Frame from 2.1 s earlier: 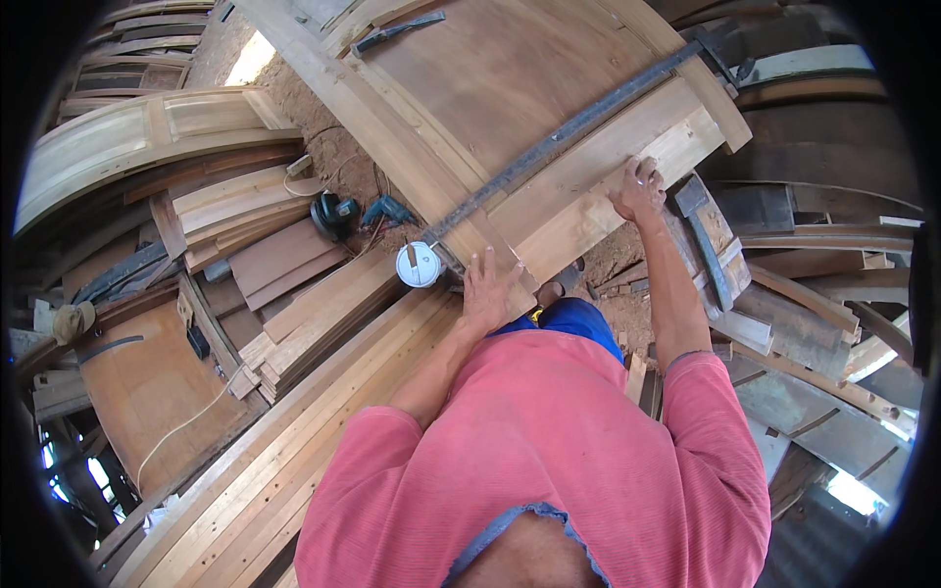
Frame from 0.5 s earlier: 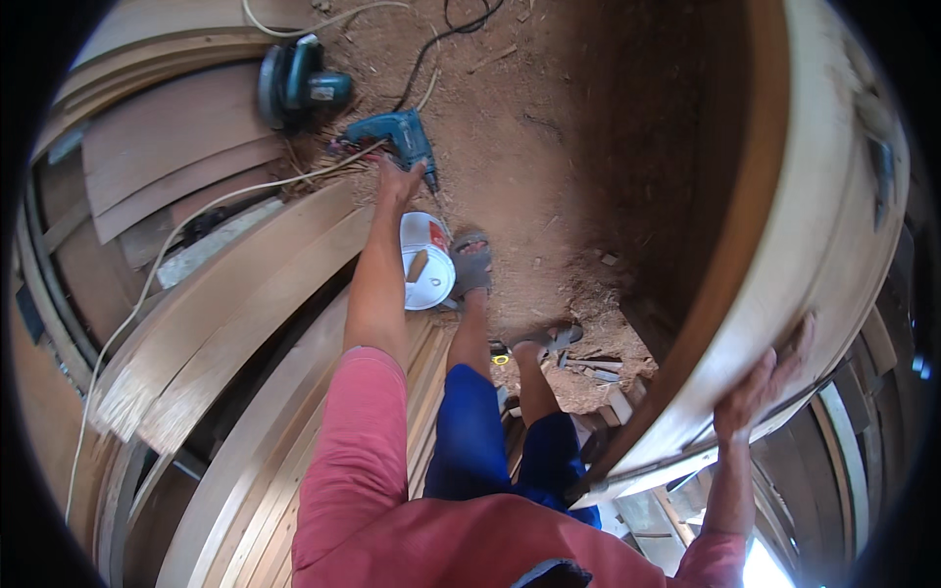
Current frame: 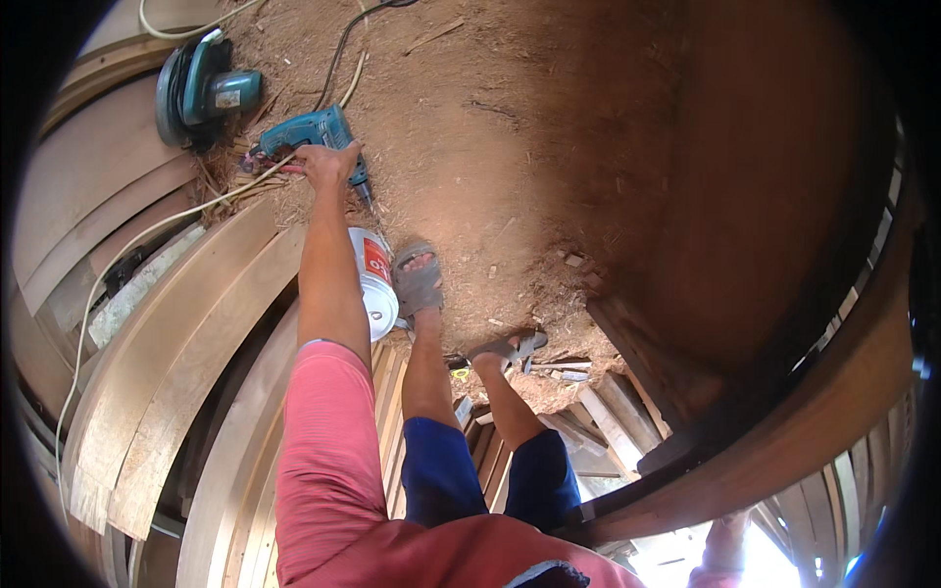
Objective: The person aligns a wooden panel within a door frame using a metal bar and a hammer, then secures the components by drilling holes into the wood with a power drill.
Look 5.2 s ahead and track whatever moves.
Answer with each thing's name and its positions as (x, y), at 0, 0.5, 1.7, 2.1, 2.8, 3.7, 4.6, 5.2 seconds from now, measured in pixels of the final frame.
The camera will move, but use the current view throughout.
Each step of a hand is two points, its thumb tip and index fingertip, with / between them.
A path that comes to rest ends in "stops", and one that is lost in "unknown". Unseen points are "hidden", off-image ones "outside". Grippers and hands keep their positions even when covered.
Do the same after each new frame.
teal corded power drill: (326, 132) (242, 257) outside outside (692, 537) (770, 499) (801, 493) (797, 477)
left hand: (359, 144)/(306, 153) (265, 272)/(239, 220) outside outside (693, 551)/(688, 546) (750, 505)/(743, 500) (742, 416)/(770, 392) (745, 456)/(753, 428)
right hand: (774, 425)/(820, 378) (767, 391)/(821, 358) (693, 575)/(686, 573) (702, 582)/(685, 580) (739, 489)/(733, 481) (755, 503)/(755, 494) (781, 507)/(777, 497) (772, 497)/(771, 487)

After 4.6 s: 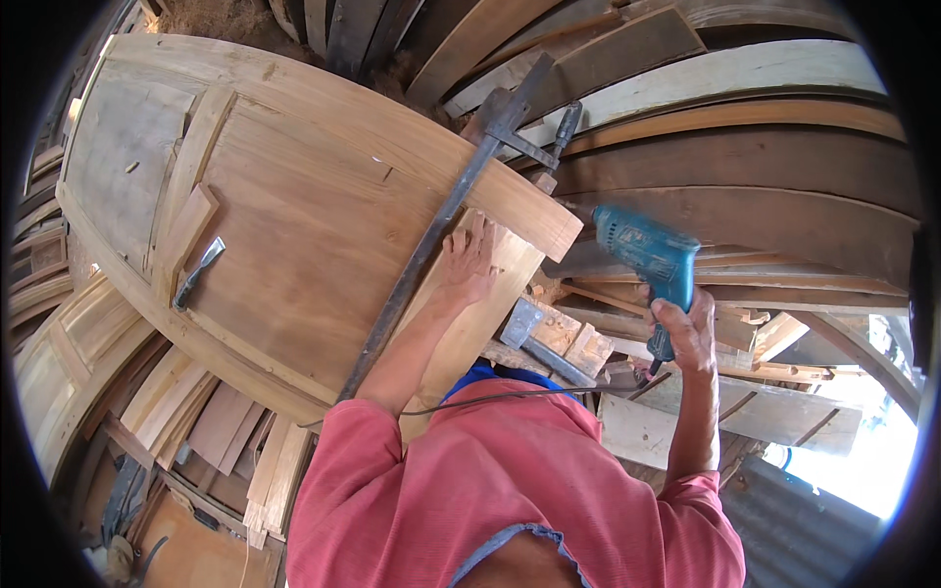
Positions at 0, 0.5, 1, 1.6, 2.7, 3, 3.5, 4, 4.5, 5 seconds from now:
teal corded power drill: (654, 253) (594, 254) (578, 249) (578, 252) (570, 252) (560, 254) (554, 240) (558, 234) (523, 230) (529, 199)
left hand: (493, 274)/(486, 225) (535, 299)/(529, 261) (529, 225)/(562, 220) (502, 300)/(481, 259) (525, 226)/(557, 227) (520, 218)/(546, 219) (514, 209)/(539, 214) (502, 220)/(522, 225) (348, 405)/(363, 406) (280, 437)/(280, 428)
right hand: (664, 305)/(652, 293) (612, 311)/(609, 295) (594, 304)/(594, 287) (593, 299)/(598, 289) (584, 300)/(592, 287) (580, 294)/(588, 278) (585, 278)/(589, 250) (586, 280)/(596, 254) (565, 265)/(573, 257) (551, 225)/(554, 218)

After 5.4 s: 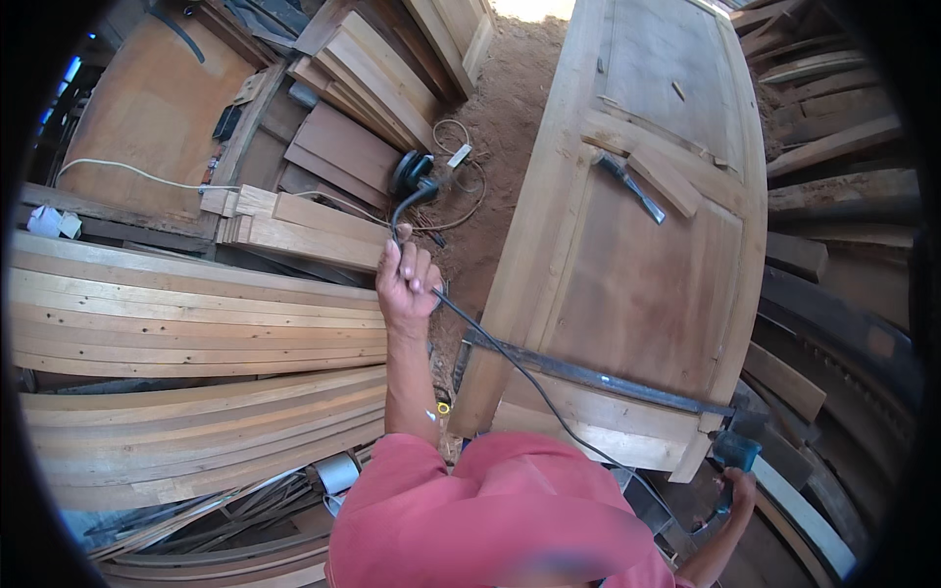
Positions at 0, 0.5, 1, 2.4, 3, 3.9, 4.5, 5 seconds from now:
teal corded power drill: (737, 453) (730, 469) (733, 463) (723, 468) (723, 467) (724, 463) (721, 462) (713, 455)
left hand: (391, 234)/(409, 223) (490, 281)/(486, 291) (668, 423)/(664, 415) (729, 442)/(726, 458) (729, 439)/(728, 458) (732, 437)/(728, 454) (724, 436)/(726, 454) (714, 428)/(717, 448)
right hand: (731, 470)/(727, 474) (717, 487)/(713, 494) (719, 486)/(715, 493) (721, 497)/(724, 488) (720, 498)/(725, 488) (722, 496)/(728, 485) (721, 495)/(727, 479) (714, 485)/(722, 465)

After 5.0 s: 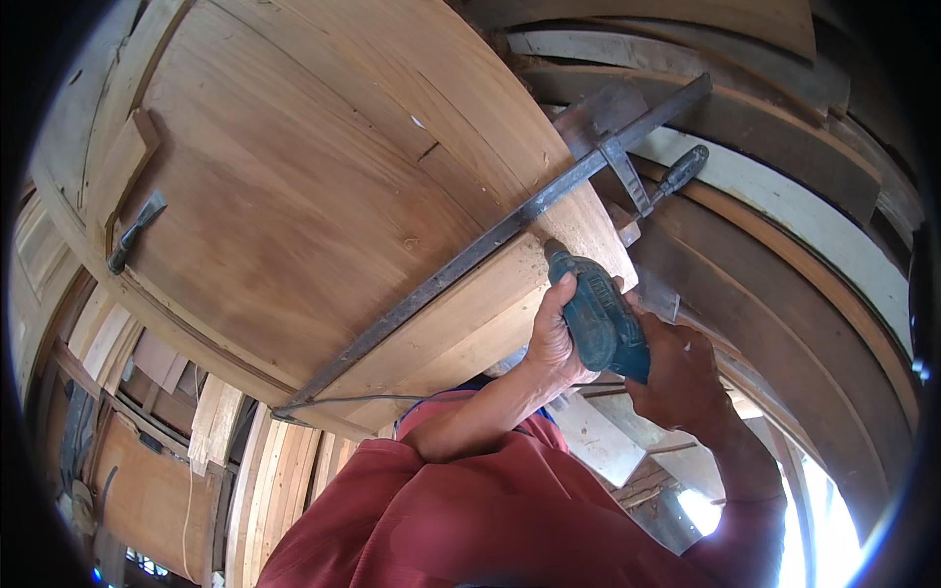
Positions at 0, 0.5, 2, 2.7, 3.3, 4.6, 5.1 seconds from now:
teal corded power drill: (598, 312) (605, 337) (644, 385) (648, 385) (646, 385) (635, 377) (630, 377)
left hand: (558, 263)/(611, 269) (565, 294)/(623, 297) (635, 358)/(643, 354) (631, 354)/(645, 353) (633, 359)/(645, 356) (613, 345)/(638, 344) (605, 348)/(635, 344)
right hand: (634, 369)/(639, 306) (643, 400)/(648, 336) (643, 434)/(655, 406) (651, 432)/(663, 406) (647, 433)/(658, 412) (649, 434)/(661, 411) (638, 447)/(658, 395)

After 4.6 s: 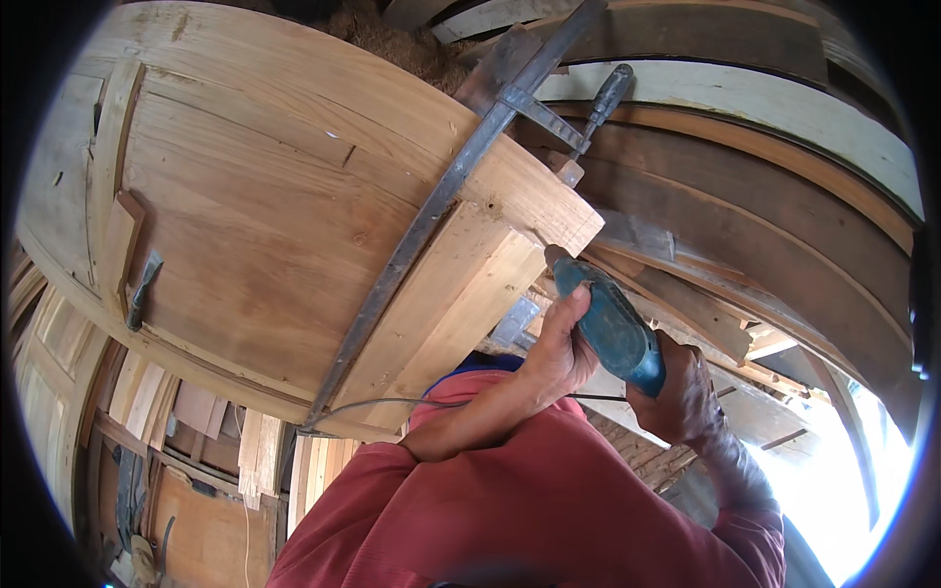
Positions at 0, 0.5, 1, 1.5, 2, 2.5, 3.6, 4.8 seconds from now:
teal corded power drill: (609, 320) (603, 321) (600, 317) (602, 308) (587, 290) (615, 333) (633, 413) (374, 493)
left hand: (573, 289)/(608, 286) (565, 294)/(605, 286) (570, 271)/(606, 278) (570, 259)/(603, 266) (551, 250)/(597, 256) (577, 280)/(622, 290) (516, 305)/(524, 271) (299, 446)/(286, 454)
right hand: (638, 381)/(648, 354) (628, 397)/(642, 336) (631, 377)/(644, 344) (638, 362)/(647, 335) (627, 345)/(630, 295) (650, 388)/(658, 350) (609, 464)/(612, 424) (416, 512)/(407, 491)

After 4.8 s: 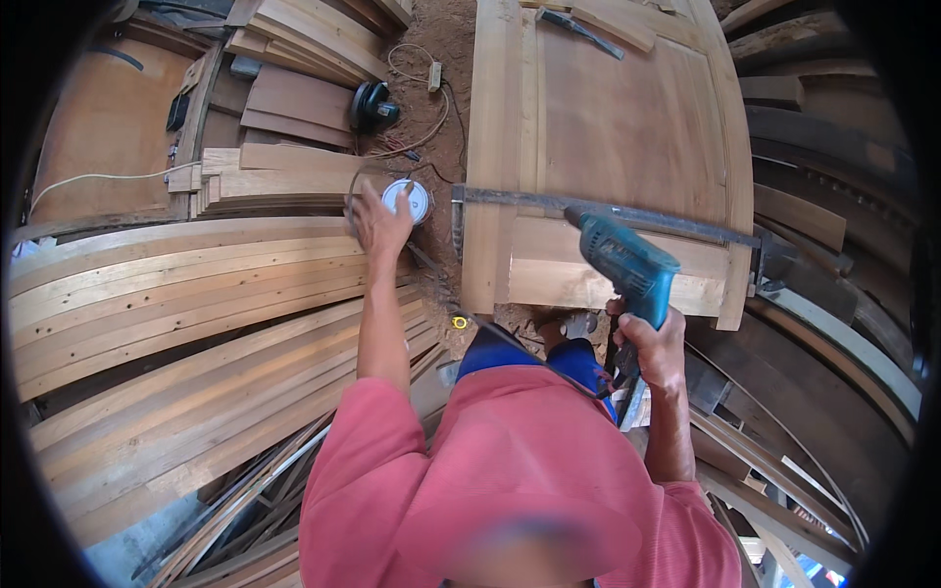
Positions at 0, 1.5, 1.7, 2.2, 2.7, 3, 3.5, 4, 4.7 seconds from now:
teal corded power drill: (628, 260) (555, 274) (556, 273) (539, 272) (530, 270) (532, 264) (526, 262) (534, 263) (534, 264)
left hand: (404, 198)/(364, 185) (524, 248)/(553, 255) (523, 247)/(553, 256) (507, 234)/(538, 248) (506, 238)/(538, 251) (506, 233)/(536, 246) (501, 235)/(532, 245) (503, 233)/(540, 245) (504, 233)/(543, 245)
right hand: (627, 319)/(620, 301) (557, 323)/(562, 308) (560, 321)/(565, 312) (554, 311)/(566, 301) (549, 311)/(563, 294) (554, 306)/(566, 286) (550, 305)/(570, 279) (556, 308)/(577, 281) (559, 309)/(576, 281)

